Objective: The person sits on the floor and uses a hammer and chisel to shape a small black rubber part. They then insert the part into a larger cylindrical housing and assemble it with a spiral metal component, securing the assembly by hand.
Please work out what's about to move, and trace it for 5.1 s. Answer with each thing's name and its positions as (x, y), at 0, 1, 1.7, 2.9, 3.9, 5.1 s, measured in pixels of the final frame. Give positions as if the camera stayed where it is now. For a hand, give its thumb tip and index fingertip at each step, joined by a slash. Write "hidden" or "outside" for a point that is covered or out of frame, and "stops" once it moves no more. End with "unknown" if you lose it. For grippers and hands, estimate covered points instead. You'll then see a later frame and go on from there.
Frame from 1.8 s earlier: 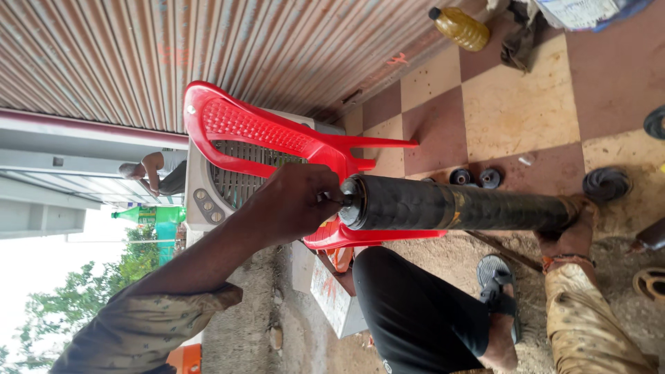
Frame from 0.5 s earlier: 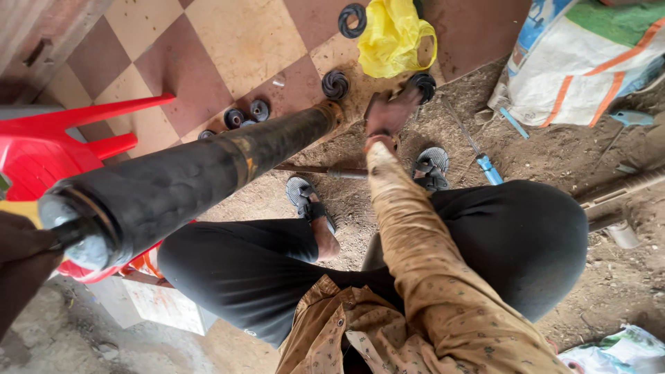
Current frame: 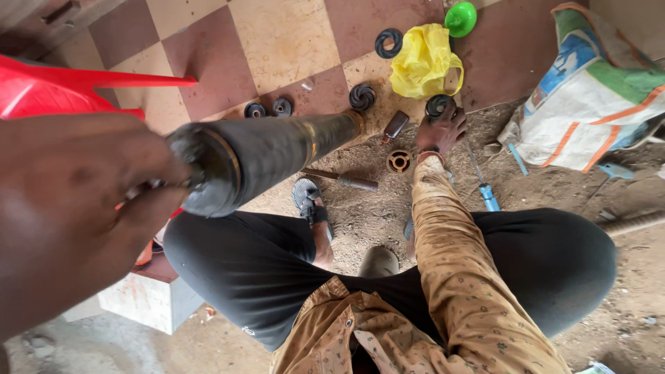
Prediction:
long black cylindrical pump housing: (279, 148) (178, 193) (176, 214) (178, 212) (148, 303) (203, 257)
black spiral-vane diffuser: (441, 107) (344, 201) (79, 204) (99, 195) outside (145, 229)
left hand: (185, 193)/(185, 186) (241, 195)/(63, 143) (227, 194)/(119, 123) (229, 203)/(117, 130) outside (212, 254)/(57, 213)
right hand: (424, 112)/(456, 90) (426, 229)/(322, 171) (164, 225)/(28, 180) (154, 224)/(83, 157) unknown

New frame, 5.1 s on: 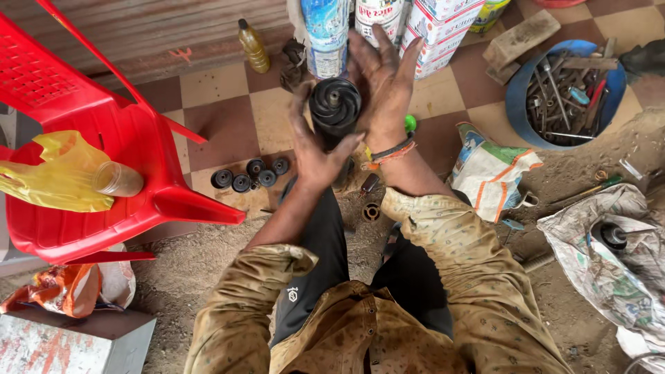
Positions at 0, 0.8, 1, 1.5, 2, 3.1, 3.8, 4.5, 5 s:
long black cylindrical pump housing: (335, 143) (327, 142) (325, 145) (332, 152) (352, 130) (373, 129) stops
black spiral-vane diffuser: (336, 104) (313, 91) (311, 96) (326, 112) (339, 108) (360, 113) stops
left hand: (350, 131)/(295, 92) (327, 129)/(311, 81) (324, 133)/(309, 82) (312, 120)/(316, 81) (330, 111)/(331, 97) (350, 114)/(354, 100) stops
right hand: (426, 49)/(374, 25) (427, 42)/(377, 12) (349, 23)/outside (314, 152)/(354, 80) (322, 151)/(353, 79) (338, 147)/(358, 81) stops

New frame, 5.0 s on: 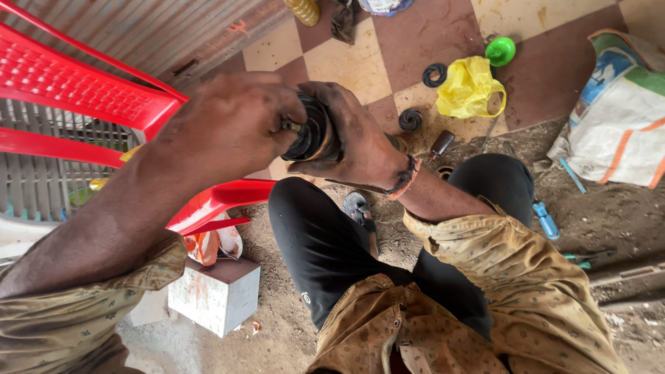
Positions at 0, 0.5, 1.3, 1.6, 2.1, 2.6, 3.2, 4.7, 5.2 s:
long black cylindrical pump housing: (332, 148) (326, 133) (316, 190) (299, 156) (307, 121) (297, 119) (303, 126) (299, 124) (304, 137)
black spiral-vane diffuser: (310, 128) (285, 117) (294, 129) (297, 134) (329, 109) (318, 113) (319, 106) (307, 99) (311, 107)
small dark brown oil bottle: (442, 142) (442, 142) (442, 142) (442, 142) hidden hidden hidden (298, 36) (458, 104)
left hand: (289, 135)/(293, 119) (313, 137)/(261, 95) (330, 147)/(320, 140) (332, 151)/(280, 119) (350, 142)/(294, 83) (339, 142)/(289, 80) (341, 137)/(289, 82) (329, 136)/(283, 86) (338, 146)/(285, 93)
right hand: (292, 175)/(301, 83) (319, 164)/(328, 99) (452, 136)/(467, 122) (447, 172)/(455, 171) (402, 134)/(408, 136) (393, 121)/(400, 123) (411, 74)/(414, 72) (252, 61)/outside (456, 89)/(450, 95)

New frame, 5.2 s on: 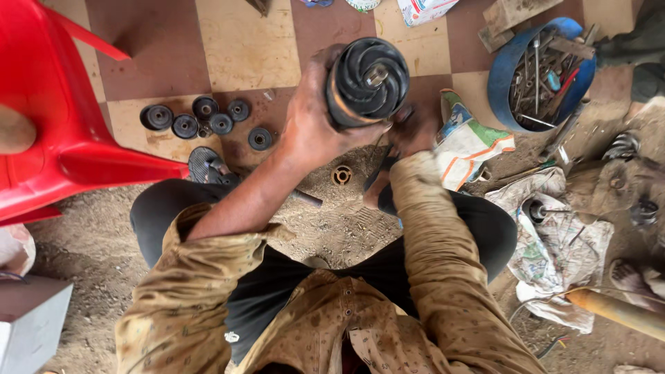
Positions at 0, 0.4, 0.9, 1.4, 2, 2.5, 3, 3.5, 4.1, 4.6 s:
long black cylindrical pump housing: (343, 109) (359, 104) (364, 96) (343, 108) (387, 117) (398, 113) (397, 113) (393, 116) stops
black spiral-vane diffuser: (371, 78) (369, 88) (372, 93) (363, 76) (375, 86) (381, 91) (382, 94) (380, 96) stops
small dark brown oil bottle: (403, 114) hidden hidden hidden hidden (375, 141) stops
left hand: (385, 130)/(340, 48) (388, 133)/(348, 45) (386, 131)/(353, 44) (369, 131)/(321, 35) (354, 101)/(372, 61) (368, 92)/(386, 71) (376, 93)/(386, 71) (375, 94)/(384, 74) (376, 92)/(384, 79) (363, 91)/(371, 72)
right hand: (414, 101)/(408, 105) (351, 139)/(351, 146) (337, 122)/(336, 132) (413, 34)/(393, 25) (344, 133)/(392, 47) (349, 134)/(398, 41) (347, 138)/(399, 47) (347, 139)/(395, 50) stops

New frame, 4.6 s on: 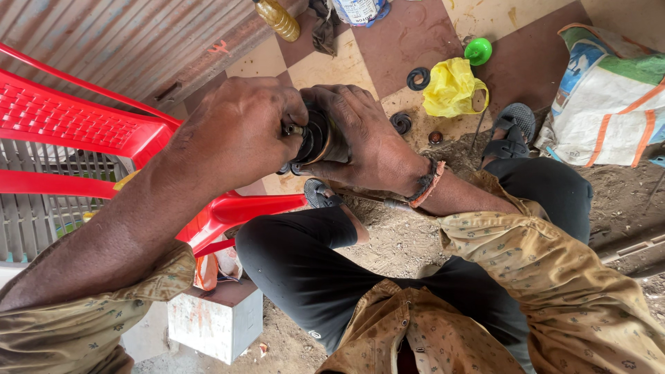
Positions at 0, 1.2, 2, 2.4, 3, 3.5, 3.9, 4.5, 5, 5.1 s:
long black cylindrical pump housing: (332, 143) (333, 145) (339, 148) (340, 149) (338, 152) (343, 151) (336, 155) (326, 137) (324, 131) (326, 130)
black spiral-vane diffuser: (311, 135) (309, 136) (312, 140) (314, 141) (311, 144) (301, 145) (297, 131) (301, 133) (282, 143) (283, 141)
left hand: (290, 138)/(295, 119) (290, 138)/(296, 122) (293, 142)/(298, 129) (292, 141)/(298, 128) (289, 145)/(295, 134) (308, 162)/(291, 108) (337, 156)/(275, 110) (329, 174)/(302, 105) (334, 178)/(289, 110) (335, 174)/(287, 108)
right hand: (307, 174)/(309, 95) (307, 180)/(306, 98) (312, 185)/(309, 100) (311, 186)/(310, 99) (310, 188)/(310, 101) (314, 188)/(313, 103) (365, 166)/(362, 117) (458, 69)/(462, 55) (441, 57)/(439, 51) (448, 52)/(451, 54)

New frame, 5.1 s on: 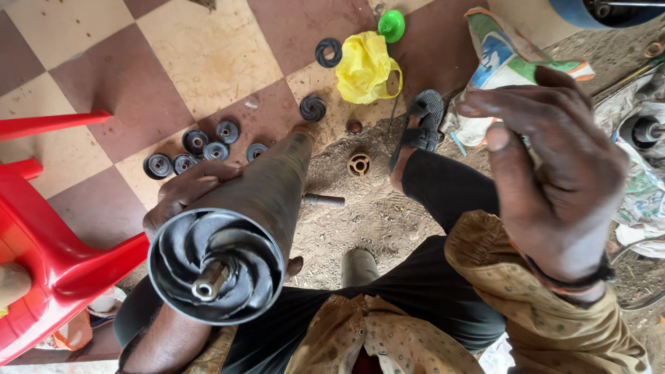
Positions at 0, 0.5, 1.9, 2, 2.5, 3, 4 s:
long black cylindrical pump housing: (268, 192) (263, 205) (261, 219) (261, 213) (254, 247) stops
round brass spoked fitting: (359, 164) (359, 164) hidden hidden (381, 153) (407, 167) (378, 273)
left hand: (296, 263)/(203, 190) (291, 257)/(149, 202) (311, 260)/(148, 196) (310, 253)/(140, 198) (299, 239)/(110, 217) (289, 264)/(70, 289) (337, 332)/(350, 265)
right hand: (494, 119)/(483, 111) (522, 122)/(497, 119) (338, 171)/(346, 158) (344, 163)/(351, 148) (406, 154)/(368, 152) (448, 193)/(398, 173) (427, 271)/(380, 254)

